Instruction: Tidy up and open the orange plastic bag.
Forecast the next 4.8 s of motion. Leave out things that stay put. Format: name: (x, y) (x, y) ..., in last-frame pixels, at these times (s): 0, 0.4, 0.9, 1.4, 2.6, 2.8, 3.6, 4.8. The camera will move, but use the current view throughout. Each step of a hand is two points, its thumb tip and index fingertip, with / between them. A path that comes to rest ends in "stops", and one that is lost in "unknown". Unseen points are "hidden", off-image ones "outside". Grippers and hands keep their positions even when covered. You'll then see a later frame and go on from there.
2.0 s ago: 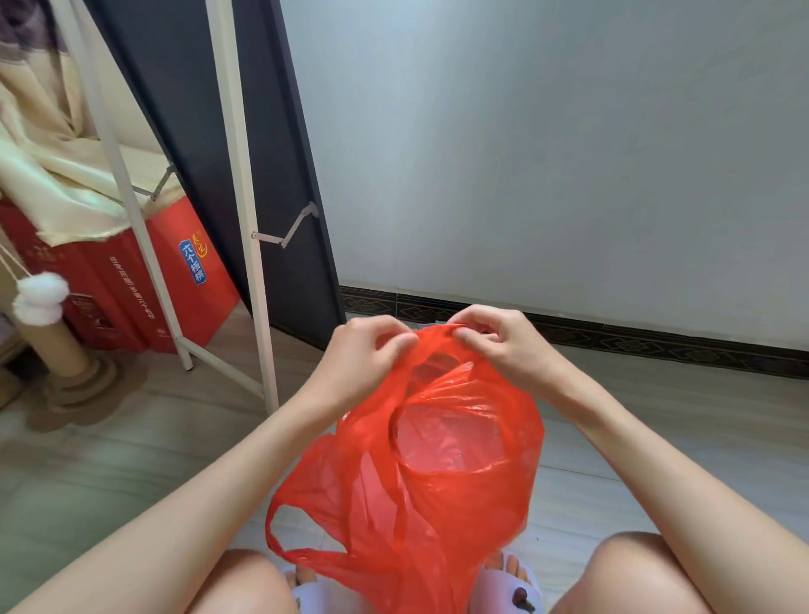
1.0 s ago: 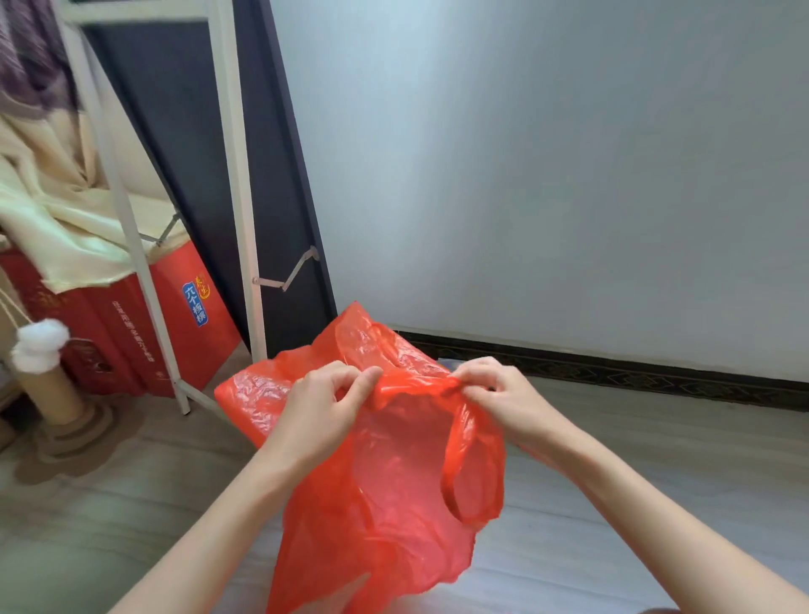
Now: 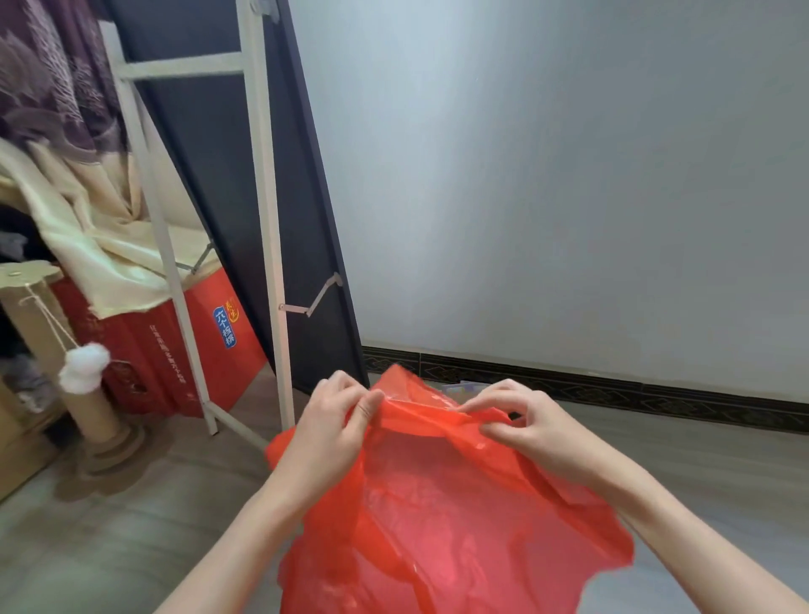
orange plastic bag: (442, 506) (411, 494) (454, 506) (462, 521) (441, 502) (439, 508) (435, 511) (426, 497)
left hand: (385, 388)/(377, 418) (350, 362)/(339, 414) (379, 388)/(374, 374) (396, 398)/(408, 403) (321, 390)/(336, 392) (428, 409)/(417, 355) (395, 390)/(392, 406) (384, 376)/(388, 403)
right hand: (471, 430)/(455, 419) (442, 415)/(450, 390) (471, 400)/(454, 403) (450, 410)/(449, 403) (460, 410)/(465, 392) (470, 412)/(460, 393) (460, 406)/(460, 377) (490, 391)/(490, 365)

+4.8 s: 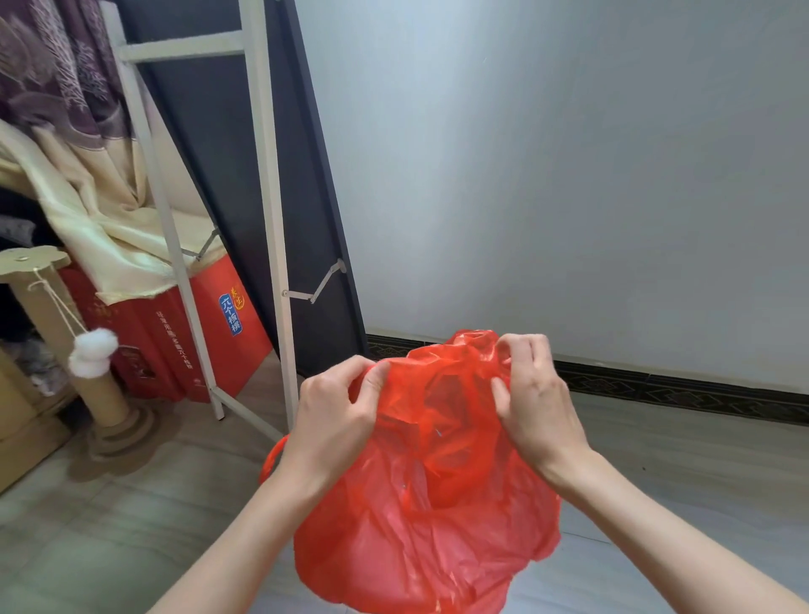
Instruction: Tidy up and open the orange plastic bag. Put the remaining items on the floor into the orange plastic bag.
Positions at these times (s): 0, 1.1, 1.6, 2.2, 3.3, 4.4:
orange plastic bag: (427, 481) (422, 536) (418, 534) (415, 521) (386, 499) (355, 486)
left hand: (386, 361)/(390, 388) (360, 433)/(365, 432) (396, 555)/(384, 550) (381, 530)/(402, 467) (336, 515)/(344, 503) (443, 449)/(444, 424)
right hand: (493, 377)/(493, 351) (465, 452)/(479, 450) (492, 478)/(506, 479) (413, 566)/(408, 508) (428, 547)/(423, 533) (481, 478)/(480, 458)

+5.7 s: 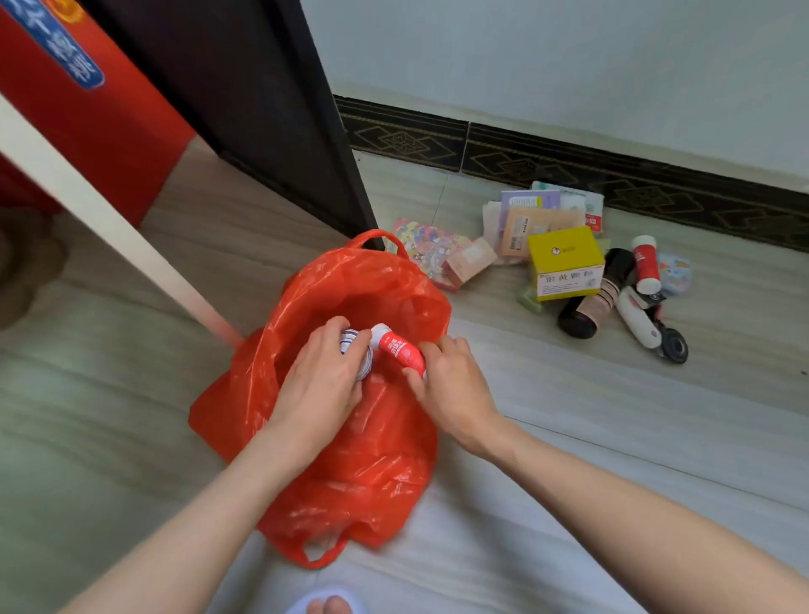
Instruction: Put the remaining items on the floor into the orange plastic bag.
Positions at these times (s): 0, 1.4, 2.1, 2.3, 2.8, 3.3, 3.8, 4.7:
small pale pink box: (470, 260) (484, 276) (319, 416) (315, 416) (306, 421) stops
yellow box: (565, 262) (564, 258) (370, 395) (378, 403) (379, 391) stops
small green container: (530, 300) (530, 300) (530, 300) (530, 300) (530, 300) (549, 285) (415, 390) (263, 462)
brown bottle with black cap: (597, 294) (597, 294) (597, 294) (597, 294) (597, 294) (595, 295) (506, 372) (288, 394)
left hand: (343, 395)/(358, 340) (465, 294)/(464, 279) (311, 456)/(302, 447) (321, 480)/(314, 454) (481, 380)/(486, 341) (536, 304)/(532, 278) (396, 437)/(402, 394) (253, 426)/(231, 402)
right hand: (406, 361)/(419, 344) (544, 277)/(589, 241) (370, 448)/(391, 383) (375, 459)/(393, 390) (584, 350)/(602, 333) (579, 298)/(599, 309) (493, 403)/(505, 369) (273, 402)/(303, 374)

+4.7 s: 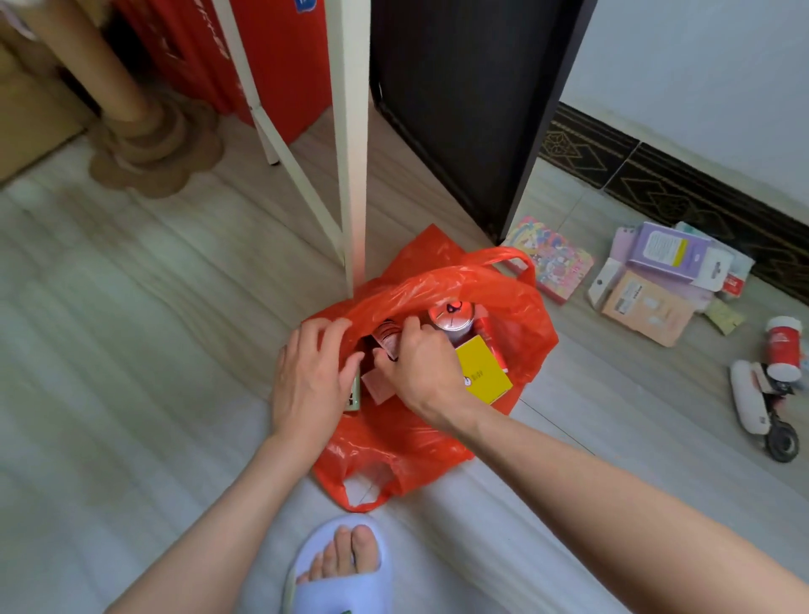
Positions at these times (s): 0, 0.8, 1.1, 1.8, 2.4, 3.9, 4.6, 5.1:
brown bottle with black cap: (387, 339) (356, 379) stops
pink cartoon-print box: (549, 258) (549, 258) (549, 258) (554, 291) (596, 396) (400, 349) (363, 338) (363, 338)
white and pink stapler: (750, 396) (750, 396) (750, 396) (733, 391) (723, 435) (482, 356) (450, 340) (450, 340)
left hand: (354, 354)/(343, 326) (496, 447)/(495, 374) (609, 412)/(599, 361) (566, 371)/(570, 329) (569, 415)/(595, 370) (369, 391)/(391, 350) (446, 425)/(443, 389) (642, 417)/(641, 369)
right hand: (378, 340)/(408, 326) (609, 428)/(624, 380) (759, 450)/(785, 416) (732, 426)/(751, 417) (725, 457)/(733, 434) (504, 354)/(503, 347) (510, 386)/(513, 349) (747, 442)/(767, 423)

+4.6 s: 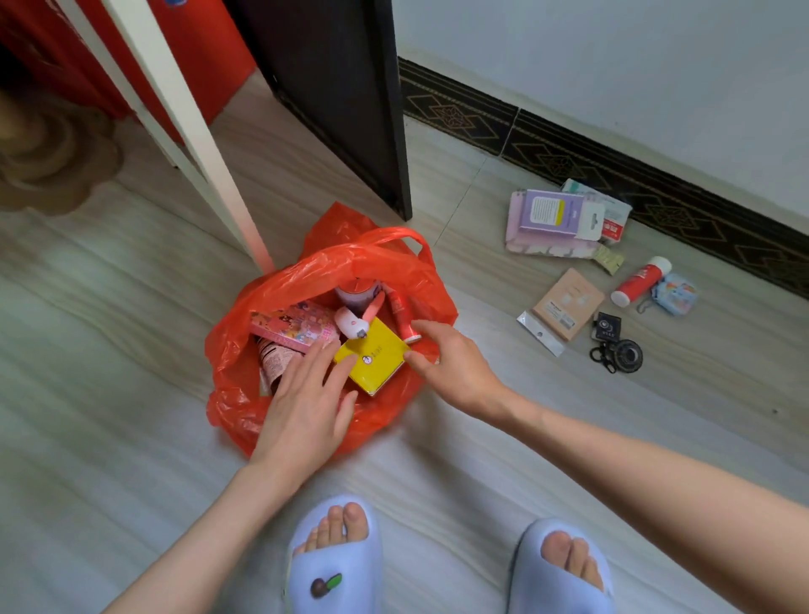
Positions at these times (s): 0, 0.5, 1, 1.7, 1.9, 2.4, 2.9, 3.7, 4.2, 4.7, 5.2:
red and white glue stick: (641, 281) (641, 281) (641, 281) (641, 281) (641, 281) (641, 281) (641, 281) (645, 279) (552, 292) (358, 332) (310, 299)
flat peach packet: (566, 306) (566, 306) (568, 304) (451, 335) (370, 343) (317, 318) stops
black keychain with tag: (617, 347) (617, 347) (606, 335) (504, 349) (439, 340) (404, 323) (417, 328) stops
light blue cartoon case: (674, 294) (674, 294) (674, 294) (674, 294) (674, 294) (674, 294) (674, 294) (665, 292) (602, 306) (445, 325) (384, 301)
left hand: (350, 391)/(349, 360) (531, 358)/(531, 316) (569, 339)/(560, 306) (445, 387)/(441, 343) (376, 395)/(357, 353) (341, 370)/(328, 348) (490, 360)/(490, 328) (626, 300)/(631, 272) (532, 300)/(547, 280) (343, 354)/(347, 327) (320, 329)/(300, 313)
right hand: (405, 348)/(410, 315) (623, 366)/(641, 347) (605, 337)/(624, 330) (505, 359)/(511, 319) (440, 350)/(443, 308) (410, 336)/(412, 299) (589, 340)/(599, 308) (658, 308)/(682, 282) (596, 315)/(607, 299) (439, 336)/(447, 303) (373, 305)/(387, 279)

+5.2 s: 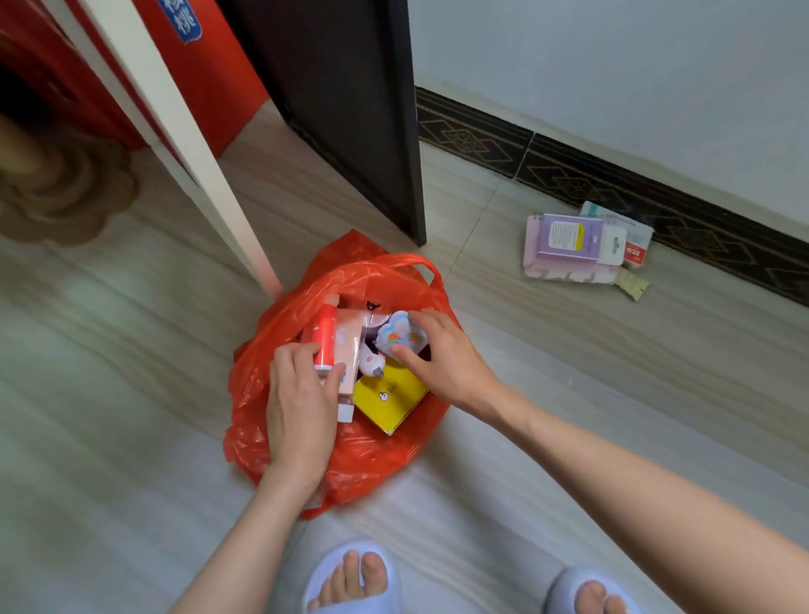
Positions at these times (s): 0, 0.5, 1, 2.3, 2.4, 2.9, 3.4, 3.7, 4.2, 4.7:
orange plastic bag: (348, 373) (348, 373) (348, 373) (348, 373) (348, 373) (348, 373) (359, 366) (358, 362) (323, 346) (323, 346)
red and white glue stick: (325, 335) (340, 324) (340, 324) (340, 324) (340, 324) (340, 324) (340, 324) (340, 324) (340, 324) hidden
purple box with white tab: (579, 239) (579, 239) (579, 239) (399, 376) (348, 398) (293, 344) (307, 357) (307, 357) (307, 357) hidden
pale yellow cream tube: (631, 284) (631, 284) (631, 284) (493, 379) (452, 397) (358, 336) (311, 332) (303, 363) (303, 363) hidden
pink spiral notebook: (570, 261) (570, 261) (570, 261) (570, 261) (570, 261) (570, 261) (570, 261) (570, 261) (570, 261) (583, 249)
left hand: (335, 367)/(314, 350) (407, 397)/(398, 353) (539, 295)/(554, 246) (403, 417)/(380, 365) (357, 436)/(326, 393) (310, 339)/(279, 341) (233, 359)/(233, 352) (213, 367)/(217, 359) (445, 363)/(431, 312) (563, 271)/(579, 215)
right hand: (390, 341)/(404, 312) (482, 348)/(487, 306) (628, 301)/(640, 276) (501, 403)/(506, 390) (467, 424)/(475, 411) (361, 346)/(380, 321) (304, 344)/(325, 322) (311, 377)/(309, 345) (534, 333)/(538, 301) (641, 270)/(641, 234)

